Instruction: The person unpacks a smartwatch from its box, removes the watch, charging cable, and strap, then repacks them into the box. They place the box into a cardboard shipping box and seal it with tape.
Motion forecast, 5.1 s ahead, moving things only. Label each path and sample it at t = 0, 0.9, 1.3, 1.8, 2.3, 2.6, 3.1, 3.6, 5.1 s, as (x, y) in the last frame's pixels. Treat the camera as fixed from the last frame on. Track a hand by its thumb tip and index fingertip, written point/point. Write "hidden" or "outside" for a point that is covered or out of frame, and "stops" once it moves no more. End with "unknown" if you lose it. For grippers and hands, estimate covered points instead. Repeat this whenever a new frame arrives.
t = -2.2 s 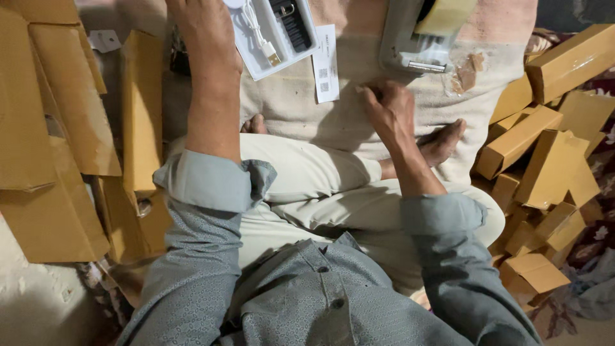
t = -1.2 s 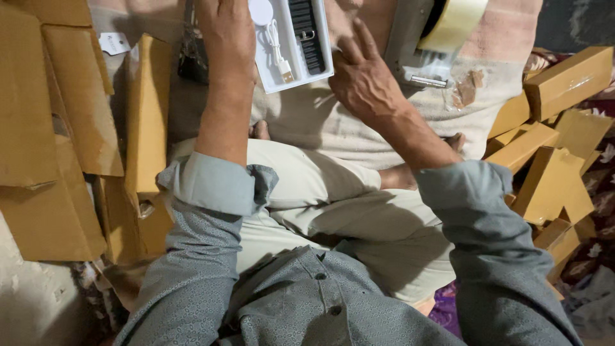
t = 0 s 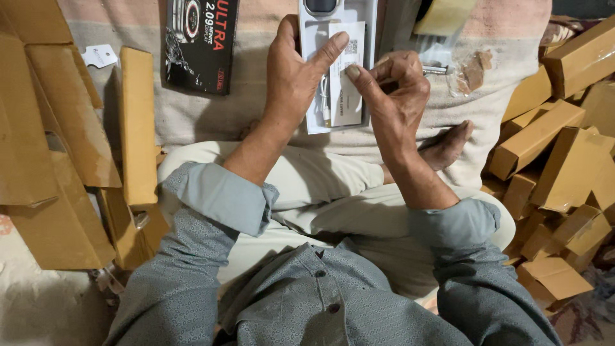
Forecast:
white smartwatch tray with contents: (336, 60) (337, 62) (343, 61) (359, 54) (368, 52) (361, 58) (372, 56) hidden hidden
white paper leaflet with QR codes: (346, 74) (336, 67) (339, 67) (356, 55) (362, 54) (352, 61) hidden hidden hidden
black ULTRA smartwatch box lid: (200, 37) (200, 37) (200, 37) (199, 17) (305, 43) (329, 60) (358, 60) (341, 59) (318, 49)
left hand: (342, 35)/(323, 30) (340, 29)/(326, 32) (340, 25)/(328, 36) (241, 7)/outside (315, 21)/outside (339, 21)/outside (379, 59)/outside (374, 61)/outside outside
right hand: (352, 69)/(373, 84) (340, 78)/(369, 35) (345, 79)/(352, 65) (361, 68)/(367, 50) (370, 66)/(380, 57) (360, 71)/(369, 63) (356, 78)/(375, 37) (354, 91)/(335, 61) (371, 63)/(369, 53)

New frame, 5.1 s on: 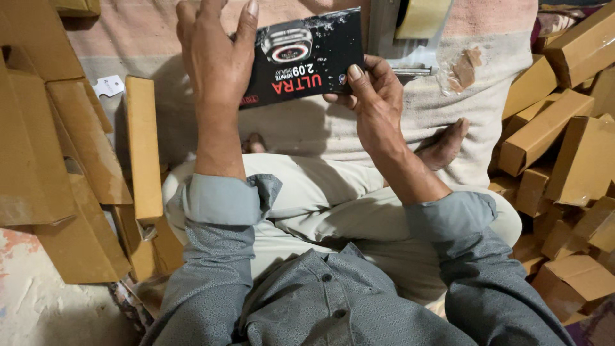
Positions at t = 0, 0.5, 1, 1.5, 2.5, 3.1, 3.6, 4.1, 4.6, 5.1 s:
white smartwatch tray with contents: hidden hidden hidden hidden hidden hidden hidden (353, 79) (328, 60) (329, 54)
black ULTRA smartwatch box lid: (296, 60) (291, 49) (310, 53) (324, 65) (332, 70) (335, 72) (336, 75) (331, 65) (290, 28) (262, 34)
left hand: (249, 8)/outside (289, 58)/outside (322, 90)/outside (354, 103)/(318, 8) (341, 81)/(323, 35) (338, 90)/(320, 36) (340, 104)/(346, 31) (340, 97)/(340, 11) (305, 67)/outside (280, 50)/outside
right hand: (355, 67)/(354, 58) (348, 73)/(343, 53) (375, 59)/(347, 49) (348, 76)/(337, 54) (351, 70)/(336, 55) (350, 74)/(338, 58) (355, 88)/(353, 39) (366, 83)/(344, 53) (351, 71)/(343, 61) (358, 68)/(346, 53)

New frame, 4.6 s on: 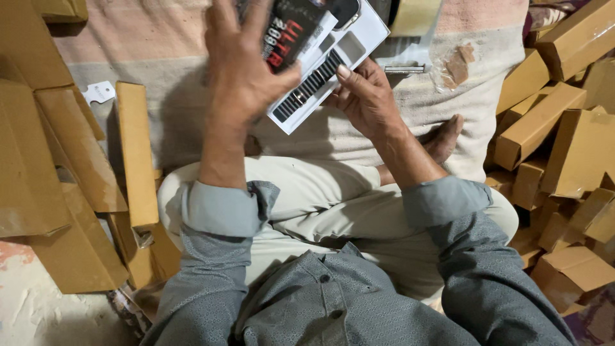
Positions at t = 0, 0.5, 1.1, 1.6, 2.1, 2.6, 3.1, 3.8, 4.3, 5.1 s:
white smartwatch tray with contents: (319, 60) (320, 53) (325, 47) (318, 68) (323, 68) (340, 33) (346, 29) (346, 29) (337, 49) hidden
white paper leaflet with QR codes: hidden (303, 43) (307, 37) (311, 33) (316, 30) (320, 27) (326, 18) (328, 15) hidden hidden
black ULTRA smartwatch box lid: (279, 29) (250, 36) (230, 34) (296, 54) (313, 48) (232, 22) (243, 28) (230, 24) (307, 40) (326, 50)
left hand: (296, 67)/outside (270, 52)/outside (259, 43)/outside (314, 80)/outside (317, 81)/outside (274, 31)/outside (282, 38)/outside (271, 31)/outside (310, 80)/outside (321, 109)/(328, 12)
right hand: (343, 70)/(334, 61) (349, 66)/(337, 53) (355, 61)/(342, 51) (337, 75)/(327, 62) (338, 71)/(329, 63) (362, 58)/(350, 52) (369, 55)/(360, 43) (372, 52)/(359, 44) (345, 69)/(339, 53) (361, 62)/(329, 52)

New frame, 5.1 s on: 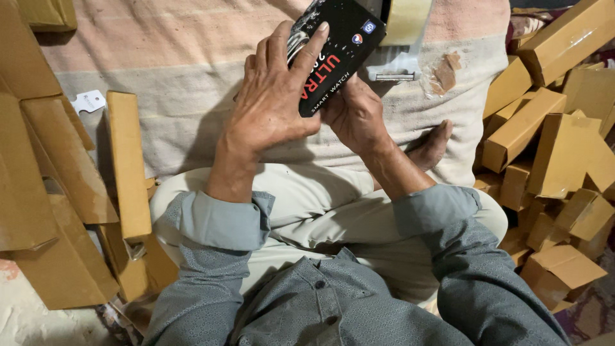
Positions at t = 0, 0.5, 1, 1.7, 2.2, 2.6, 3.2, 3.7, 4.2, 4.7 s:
black ULTRA smartwatch box lid: (319, 60) (288, 66) (272, 67) (295, 74) (304, 119) (304, 119) (304, 119) (304, 119) hidden hidden
brown cardboard shipping box: (129, 165) (129, 165) (129, 165) (129, 165) (129, 165) (129, 165) (246, 214) (315, 302) (329, 338) (338, 304)
left hand: (315, 116)/(320, 24) (288, 114)/(314, 46) (273, 71)/(235, 19) (276, 111)/(280, 81) (280, 174)/(280, 173) (207, 155)/(201, 140) (274, 221)/(272, 218) outside/(283, 326) outside (323, 334)/(330, 328)
right hand: (353, 71)/(321, 62) (328, 80)/(315, 76) (299, 101)/(300, 118) (319, 97)/(304, 121) (327, 142)/(321, 135) (332, 155)/(327, 146) (315, 254)/(339, 249) (332, 300)/(324, 270) (361, 283)/(360, 283) (370, 246)/(365, 247)

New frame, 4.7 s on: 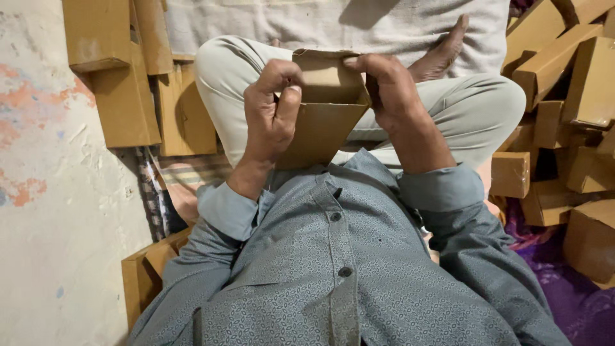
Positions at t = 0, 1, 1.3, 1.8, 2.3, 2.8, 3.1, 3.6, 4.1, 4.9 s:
black ULTRA smartwatch box lid: hidden hidden hidden (332, 1) (302, 76) (317, 61) (314, 63) hidden hidden hidden
brown cardboard shipping box: (322, 113) (310, 78) (289, 59) (295, 101) (306, 114) (317, 106) (317, 109) (319, 123) stops
left hand: (295, 83)/(301, 75) (287, 52)/(284, 14) (270, 38)/(271, 7) (274, 60)/(280, 53) (282, 63)/(284, 48) (290, 69)/(275, 49) (291, 67)/(276, 53) (299, 64)/(284, 76) (297, 70)/(301, 62) (311, 76)/(308, 74)
right hand: (357, 61)/(354, 71) outside outside outside (321, 75)/(316, 64) (329, 77)/(354, 35) (332, 78)/(343, 58) (356, 46)/(346, 43) (351, 62)/(341, 60) (351, 78)/(349, 77)

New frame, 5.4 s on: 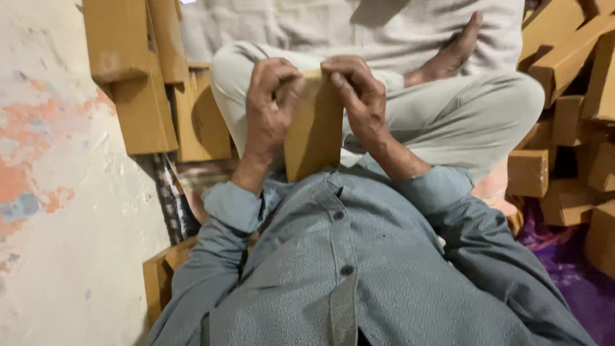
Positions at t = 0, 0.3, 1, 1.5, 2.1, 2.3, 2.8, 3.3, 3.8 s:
brown cardboard shipping box: (313, 123) (317, 122) (359, 38) (377, 30) (367, 28) (365, 31) (369, 34) (367, 29) outside
left hand: (306, 83)/(298, 74) (324, 95)/(316, 70) outside outside outside outside outside outside outside
right hand: (334, 80)/(329, 70) (334, 81)/(330, 73) outside outside outside outside outside outside/(416, 1) outside

